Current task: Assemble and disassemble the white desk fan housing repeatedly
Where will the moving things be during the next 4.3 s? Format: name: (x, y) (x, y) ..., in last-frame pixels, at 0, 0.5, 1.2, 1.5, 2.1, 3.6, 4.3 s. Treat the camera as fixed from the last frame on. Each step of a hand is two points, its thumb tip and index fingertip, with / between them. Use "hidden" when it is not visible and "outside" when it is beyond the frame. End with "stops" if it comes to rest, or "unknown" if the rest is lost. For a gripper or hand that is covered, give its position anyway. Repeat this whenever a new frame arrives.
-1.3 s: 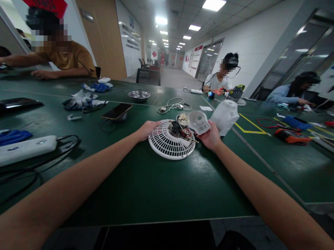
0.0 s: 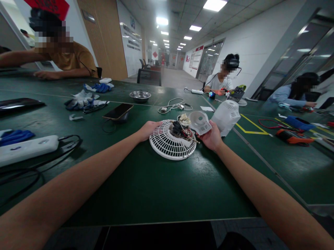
white round fan grille with motor: (173, 140) (173, 140) (173, 140) (173, 140) (173, 141) (171, 146) (175, 144)
white vented dome motor cover: (200, 123) (200, 123) (200, 123) (198, 118) (183, 126) stops
left hand: (162, 123)/(164, 125) (162, 123)/(165, 125) (162, 123)/(165, 125) (162, 123)/(164, 125) (166, 124)/(166, 117) unknown
right hand: (209, 120)/(202, 122) (209, 120)/(202, 122) (210, 120)/(202, 122) (205, 121)/(205, 116) (186, 137)/(192, 116) (185, 141)/(191, 116) (187, 146)/(191, 118)

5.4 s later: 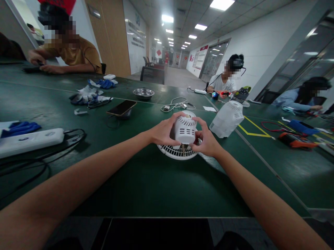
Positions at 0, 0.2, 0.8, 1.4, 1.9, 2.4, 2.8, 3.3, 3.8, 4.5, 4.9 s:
white round fan grille with motor: (178, 142) (178, 142) (180, 139) (179, 139) (179, 139) (179, 139) (179, 139) (179, 139) (179, 139) (180, 138) (188, 122)
white vented dome motor cover: (185, 129) (186, 129) (190, 123) (190, 123) (190, 123) (190, 124) (190, 124) (190, 124) (190, 123) (190, 124) (196, 129)
left hand: (180, 144)/(186, 115) (180, 146)/(186, 115) (174, 124)/(176, 115) (167, 122)/(170, 120) (167, 122)/(170, 120) (167, 122)/(170, 120) (167, 123)/(170, 120) (168, 122)/(170, 120) (167, 122)/(170, 120) (167, 122)/(170, 120) (155, 109)/(165, 115)
right hand: (191, 146)/(192, 119) (190, 145)/(192, 119) (194, 133)/(200, 114) (193, 135)/(199, 117) (192, 138)/(199, 117) (192, 137)/(198, 117) (192, 137)/(198, 117) (192, 138)/(198, 118) (192, 137)/(198, 118) (192, 138)/(198, 118) (202, 125)/(199, 120)

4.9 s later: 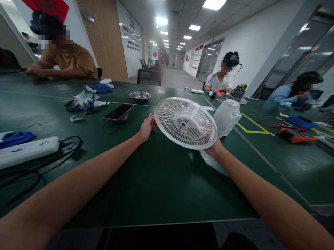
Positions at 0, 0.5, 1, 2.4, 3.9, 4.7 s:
white round fan grille with motor: (185, 124) (177, 127) stops
white vented dome motor cover: (194, 130) (190, 132) hidden (203, 126) stops
left hand: (152, 112)/(162, 117) (165, 122)/(164, 124) stops
right hand: (199, 126)/(197, 121) (194, 129)/(188, 130) unknown

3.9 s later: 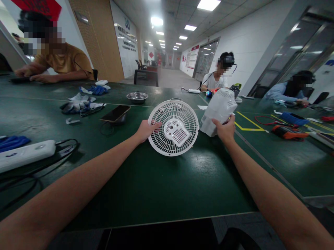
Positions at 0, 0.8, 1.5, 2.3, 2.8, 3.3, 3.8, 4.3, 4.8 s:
large white fan base housing: (219, 112) (218, 112) (219, 113) (228, 108) (220, 115) (219, 116) (217, 118) stops
right hand: (212, 120)/(225, 115) (212, 121)/(224, 115) (218, 117)/(232, 110) (224, 114)/(245, 105) (194, 129)/(203, 122) (198, 125)/(203, 127) (214, 120)/(231, 113) (209, 124)/(222, 118) (209, 127)/(221, 120)

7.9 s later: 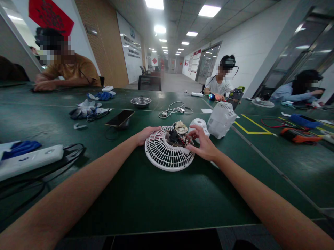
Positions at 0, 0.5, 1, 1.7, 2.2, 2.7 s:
white vented dome motor cover: (199, 128) (198, 128) (195, 122) (181, 127) (180, 132) (181, 132)
left hand: (161, 128)/(165, 131) (161, 129)/(163, 131) (161, 129)/(164, 131) (161, 128)/(164, 130) (162, 129)/(164, 131) (166, 132)/(169, 126)
right hand: (187, 146)/(189, 127) (197, 137)/(204, 122) (205, 123)/(201, 121) (186, 140)/(194, 118) (185, 144)/(189, 122) (184, 144)/(189, 121)

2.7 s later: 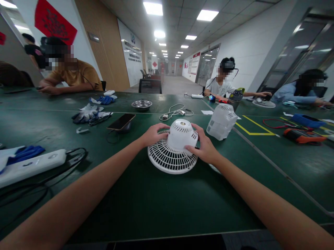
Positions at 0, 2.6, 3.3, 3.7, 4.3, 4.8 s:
white round fan grille with motor: (173, 151) (173, 153) (173, 153) (174, 151) (179, 149) (179, 148)
right hand: (186, 146)/(190, 124) (186, 147)/(190, 124) (185, 147)/(190, 129) (185, 148)/(191, 127) (189, 151)/(190, 124) (190, 152)/(189, 127)

